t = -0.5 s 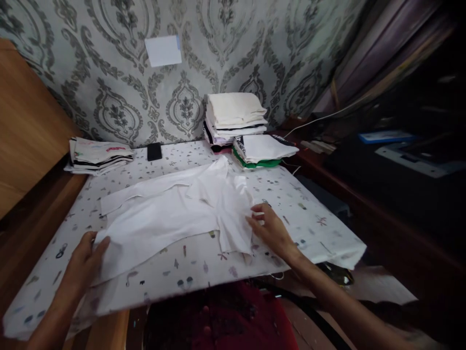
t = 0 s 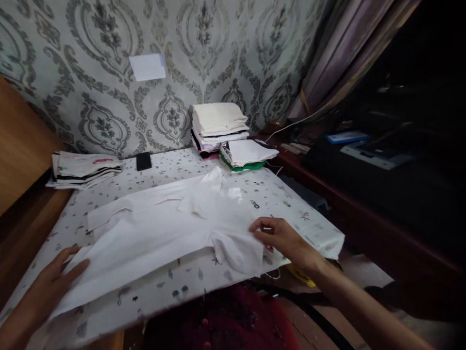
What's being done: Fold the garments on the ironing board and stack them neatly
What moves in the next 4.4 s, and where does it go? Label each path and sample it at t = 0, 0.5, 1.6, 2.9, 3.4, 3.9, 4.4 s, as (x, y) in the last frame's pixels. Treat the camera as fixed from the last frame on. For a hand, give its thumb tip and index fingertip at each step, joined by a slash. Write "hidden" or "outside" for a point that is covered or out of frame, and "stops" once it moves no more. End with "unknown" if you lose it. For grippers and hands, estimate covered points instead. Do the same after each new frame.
white T-shirt: (164, 228) (165, 240) (167, 229) (175, 225) (169, 224) (160, 228) (160, 223)
right hand: (251, 235)/(248, 236) (236, 224)/(228, 217) (194, 160)/(192, 157) (206, 183)/(204, 177) (206, 184)/(204, 179) (241, 236)/(232, 223) (250, 282)/(232, 266)

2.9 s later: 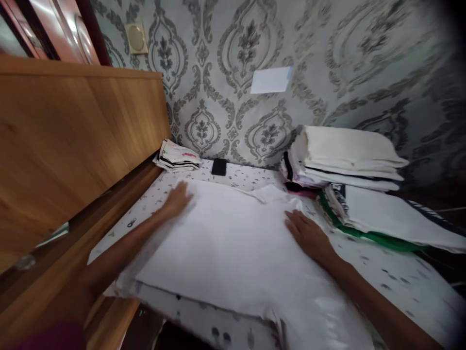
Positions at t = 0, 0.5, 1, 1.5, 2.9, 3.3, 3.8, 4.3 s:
white T-shirt: (229, 248) (226, 244) (222, 247) (227, 245) (238, 249) (243, 247) (238, 245) (235, 250)
left hand: (191, 198)/(187, 187) (162, 220)/(156, 207) (161, 239)/(164, 215) (272, 332)/(309, 338) (295, 222)/(299, 217) (308, 221)/(310, 213) (268, 190)/(270, 192) (227, 185)/(233, 182)
right hand: (287, 223)/(285, 213) (287, 225)/(284, 216) (337, 345)/(322, 309) outside (326, 224)/(330, 224) (333, 229)/(328, 223) (301, 212)/(294, 209) (277, 203)/(270, 196)

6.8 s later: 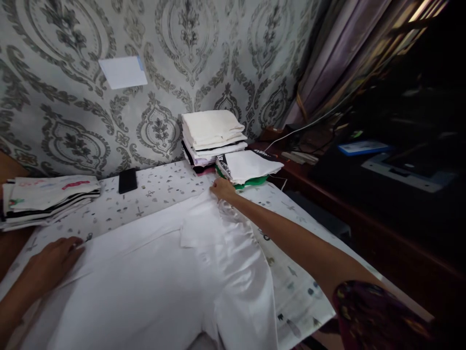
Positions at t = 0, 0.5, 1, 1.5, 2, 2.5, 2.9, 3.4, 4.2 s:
white T-shirt: (157, 272) (154, 272) (151, 276) (156, 287) (157, 279) (164, 268) (169, 266) (174, 268) (171, 277)
right hand: (213, 187)/(213, 188) (221, 186)/(219, 186) (223, 201)/(215, 195) (225, 201)/(217, 199) (219, 189)/(217, 190) (221, 191)/(214, 189) (227, 191)/(221, 189) (219, 241)/(218, 248) (202, 197)/(200, 193)

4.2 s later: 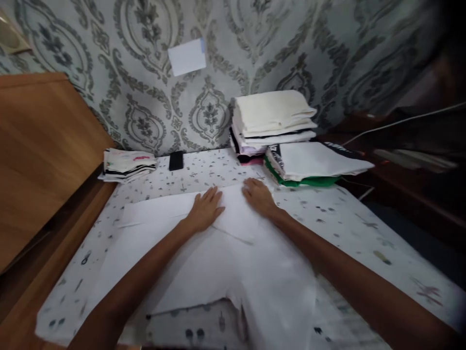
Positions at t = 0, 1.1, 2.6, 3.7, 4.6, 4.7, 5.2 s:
white T-shirt: (204, 248) (196, 251) (190, 248) (197, 248) (194, 249) stops
left hand: (223, 208)/(223, 195) (211, 214)/(212, 214) (119, 205)/(122, 215) (173, 208)/(174, 203) (194, 216)/(188, 199) (187, 216)/(181, 199) (153, 218)/(145, 204)
right hand: (244, 187)/(243, 182) (208, 204)/(208, 206) (243, 187)/(244, 183) (216, 201)/(216, 196) (196, 216)/(195, 200) (196, 215)/(195, 200) (243, 190)/(247, 180)

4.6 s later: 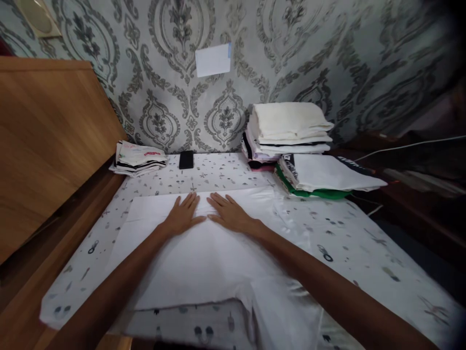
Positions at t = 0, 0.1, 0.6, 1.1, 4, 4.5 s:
white T-shirt: (204, 248) (202, 248) (199, 248) (205, 248) (206, 228) (210, 224)
left hand: (205, 216)/(200, 198) (198, 215)/(192, 197) (163, 213)/(155, 198) (152, 213)/(143, 200) (175, 211)/(173, 206) (252, 202)/(256, 202)
right hand: (208, 215)/(207, 200) (208, 215)/(207, 200) (255, 194)/(259, 185) (261, 195)/(264, 185) (301, 249)/(296, 228) (319, 248)/(307, 230)

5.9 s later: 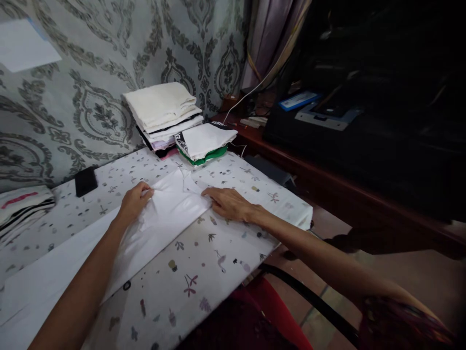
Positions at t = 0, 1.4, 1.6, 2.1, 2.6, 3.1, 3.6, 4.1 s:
white T-shirt: (124, 243) (110, 256) (111, 255) (105, 257) (115, 250) (113, 253) (113, 250) (118, 243)
left hand: (153, 190)/(150, 191) (132, 217)/(129, 210) (130, 216)/(127, 210) (158, 206)/(157, 192) (160, 208)/(160, 193) (160, 209)/(160, 194) (130, 218)/(132, 204) (136, 258)/(141, 238)
right hand: (214, 202)/(202, 197) (155, 189)/(151, 190) (160, 186)/(153, 184) (200, 197)/(191, 193) (210, 194)/(209, 196) (206, 197)/(203, 200) (157, 209)/(150, 201) (140, 227)/(133, 219)

